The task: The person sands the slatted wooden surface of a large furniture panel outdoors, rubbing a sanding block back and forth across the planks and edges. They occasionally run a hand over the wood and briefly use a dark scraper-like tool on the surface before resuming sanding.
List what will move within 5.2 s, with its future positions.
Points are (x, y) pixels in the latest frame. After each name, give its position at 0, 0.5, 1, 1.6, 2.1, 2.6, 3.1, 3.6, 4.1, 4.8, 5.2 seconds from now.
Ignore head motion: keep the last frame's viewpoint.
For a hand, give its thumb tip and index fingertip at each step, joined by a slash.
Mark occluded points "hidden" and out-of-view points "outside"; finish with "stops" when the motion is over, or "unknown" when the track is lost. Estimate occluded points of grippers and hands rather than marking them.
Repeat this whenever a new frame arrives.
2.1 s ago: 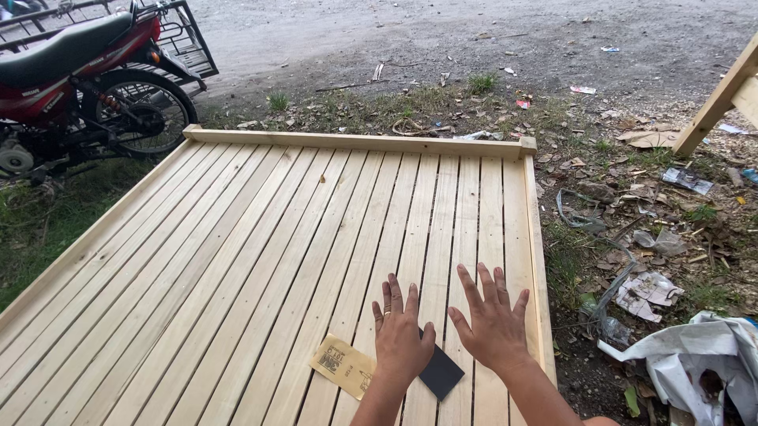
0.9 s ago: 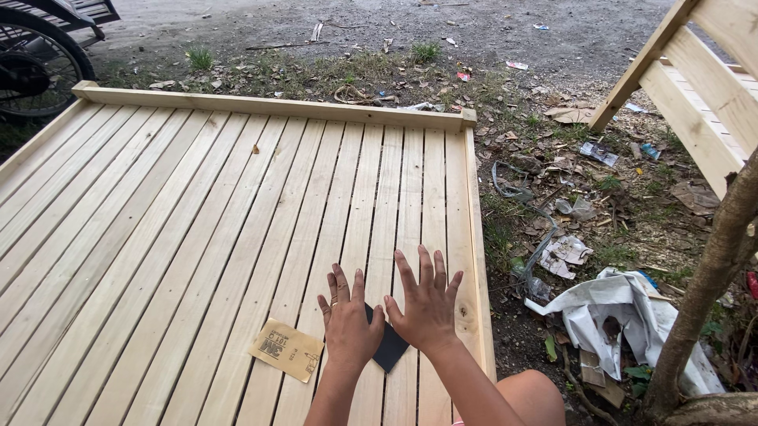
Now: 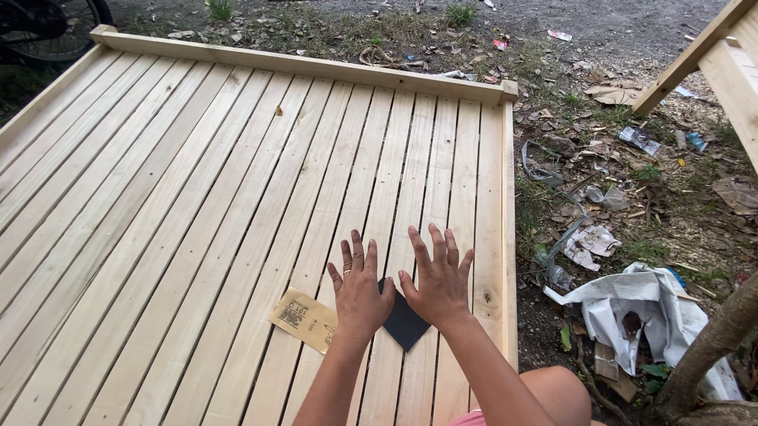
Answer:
tan-backed printed sandpaper sheet: (304, 319) (304, 319) (304, 319) (317, 329) (301, 236) (524, 252) (502, 252) (503, 224) (502, 193) (501, 192) (498, 228)
black sandpaper sheet: (404, 319) (404, 319) (404, 319) (381, 307) (314, 333) (314, 333) hidden hidden hidden hidden hidden
left hand: (389, 282)/(369, 242) (382, 278)/(367, 236) (354, 298)/(342, 257) (319, 320)/(280, 294) (293, 246)/(288, 248) (469, 267)/(466, 249) (453, 223)/(445, 199) stops
right hand: (402, 276)/(412, 230) (386, 277)/(394, 229) (374, 294)/(382, 236) (379, 328)/(387, 274) (339, 295)/(357, 273) (511, 248)/(547, 241) (505, 241)/(523, 237) (513, 204)/(519, 205) (509, 178)/(522, 175) (509, 177)/(520, 174) (504, 216)/(520, 203)

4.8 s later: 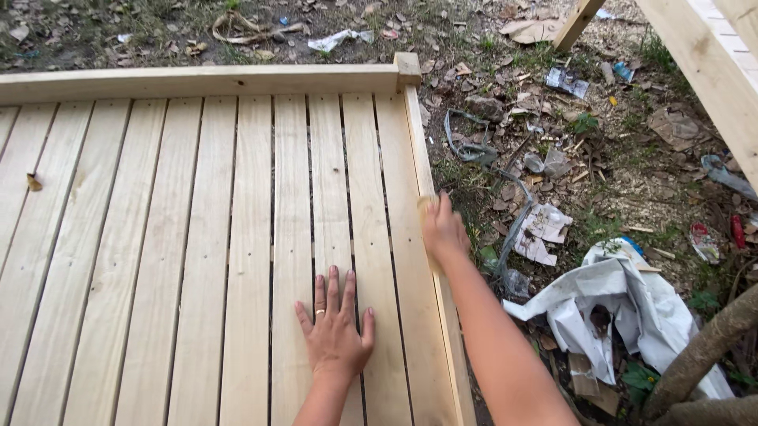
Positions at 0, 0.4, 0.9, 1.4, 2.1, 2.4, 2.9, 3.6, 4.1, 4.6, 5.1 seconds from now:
tan-backed printed sandpaper sheet: (426, 215) (432, 278) (430, 242) (420, 211) (420, 218) (428, 247) (430, 281) (433, 269) (439, 275) (431, 233) (435, 298)
right hand: (431, 205)/(446, 191) (435, 272)/(453, 244) (431, 239)/(448, 223) (424, 209)/(440, 181) (424, 216)/(445, 187) (430, 240)/(452, 214) (432, 271)/(453, 243) (427, 240)/(440, 211) (438, 229)/(421, 235) (432, 188)/(426, 190) (439, 308)/(455, 285)

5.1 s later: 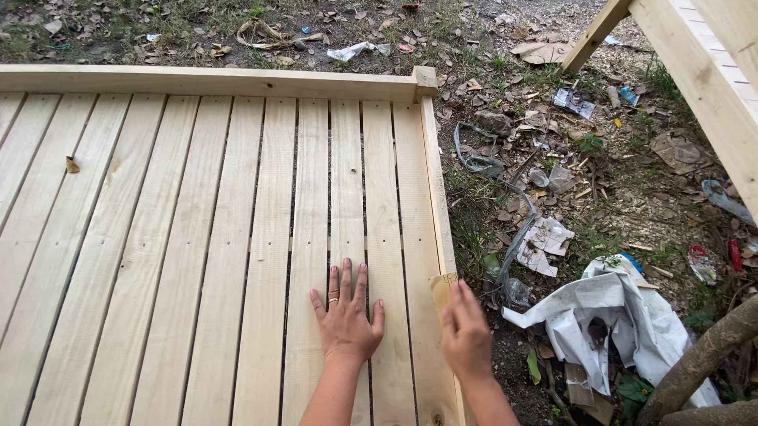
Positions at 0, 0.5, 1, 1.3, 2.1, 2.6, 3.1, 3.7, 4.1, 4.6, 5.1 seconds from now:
tan-backed printed sandpaper sheet: (442, 295) (426, 199) (436, 308) (423, 192) (424, 194) (439, 352) (423, 227) (418, 170) (417, 158) (422, 177) (423, 174)
left hand: (378, 304)/(361, 265) (378, 303)/(360, 265) (379, 304)/(361, 265) (378, 304)/(361, 265) (378, 304)/(361, 264) (378, 303)/(361, 264) (364, 280)/(355, 262) (355, 230)/(348, 195) (355, 227)/(347, 191) (346, 189)/(344, 167) (438, 144)/(445, 131)
right hand: (445, 306)/(461, 285) (415, 212)/(440, 178) (424, 337)/(453, 292) (410, 206)/(437, 172) (412, 212)/(439, 178) (430, 374)/(454, 327) (409, 246)/(432, 206) (412, 190)/(430, 154) (412, 171)/(429, 139) (418, 191)/(435, 161) (417, 190)/(435, 159)

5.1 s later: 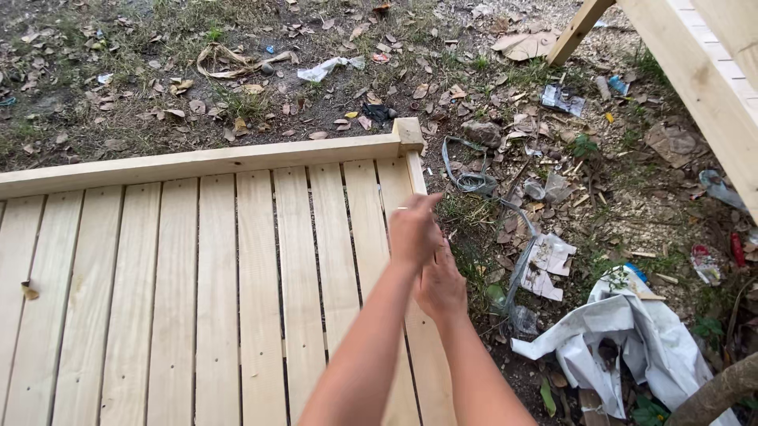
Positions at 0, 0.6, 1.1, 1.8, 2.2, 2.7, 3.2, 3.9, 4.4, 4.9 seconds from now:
tan-backed printed sandpaper sheet: (418, 242) (419, 237) (412, 165) (415, 166) (454, 330) (415, 169) (449, 317) (461, 374) (449, 292) (463, 305)
left hand: (431, 215)/(437, 201) (344, 256)/(326, 223) stops
right hand: (413, 265)/(429, 228) (413, 257)/(437, 221) (404, 176)/(428, 167) (415, 165)/(422, 173) (451, 330)/(459, 316) (413, 170)/(421, 176) (441, 317)/(461, 299) (461, 306)/(455, 297) (433, 272)/(461, 245) (447, 291)/(484, 267)

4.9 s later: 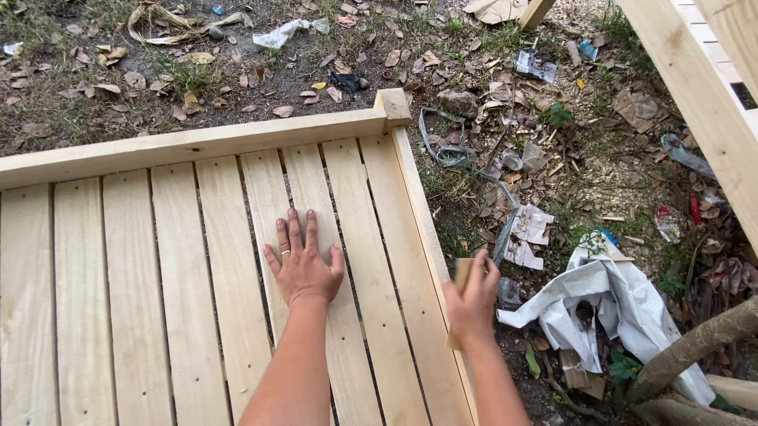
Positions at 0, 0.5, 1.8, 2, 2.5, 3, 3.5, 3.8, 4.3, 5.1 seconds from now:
tan-backed printed sandpaper sheet: (461, 290) (473, 284) (402, 210) (407, 227) (444, 268) (419, 216) (439, 288) (411, 205) (419, 253) (415, 239)
right hand: (444, 277)/(480, 249) (484, 263)/(481, 263) (411, 224)/(410, 200) (419, 248)/(417, 223) (441, 271)/(448, 250) (420, 235)/(427, 206) (446, 312)/(448, 274) (413, 221)/(418, 192) (428, 273)/(424, 244) (425, 260)/(421, 232)

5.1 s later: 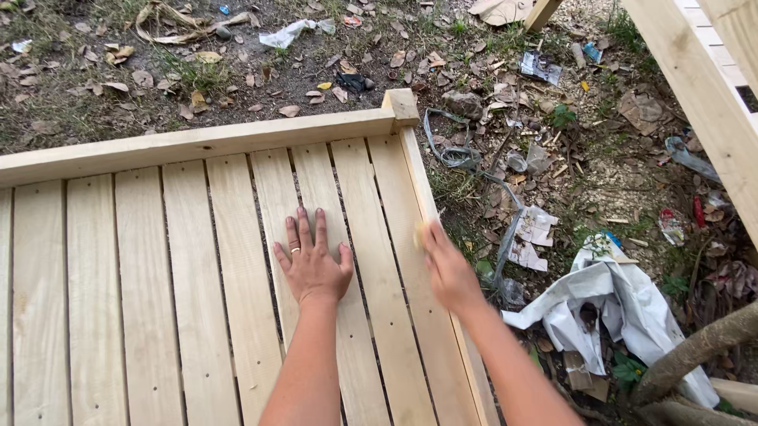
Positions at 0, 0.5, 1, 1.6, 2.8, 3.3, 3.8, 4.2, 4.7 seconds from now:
tan-backed printed sandpaper sheet: (422, 238) (416, 214) (409, 197) (412, 176) (429, 210) (435, 225) (431, 215) (468, 378) (427, 303)
right hand: (432, 258)/(428, 231) (423, 236)/(424, 203) (416, 215)/(415, 184) (416, 201)/(419, 173) (423, 213)/(436, 218) (428, 233)/(442, 225) (425, 227)/(436, 216) (455, 402)/(488, 335) (432, 329)/(446, 280)

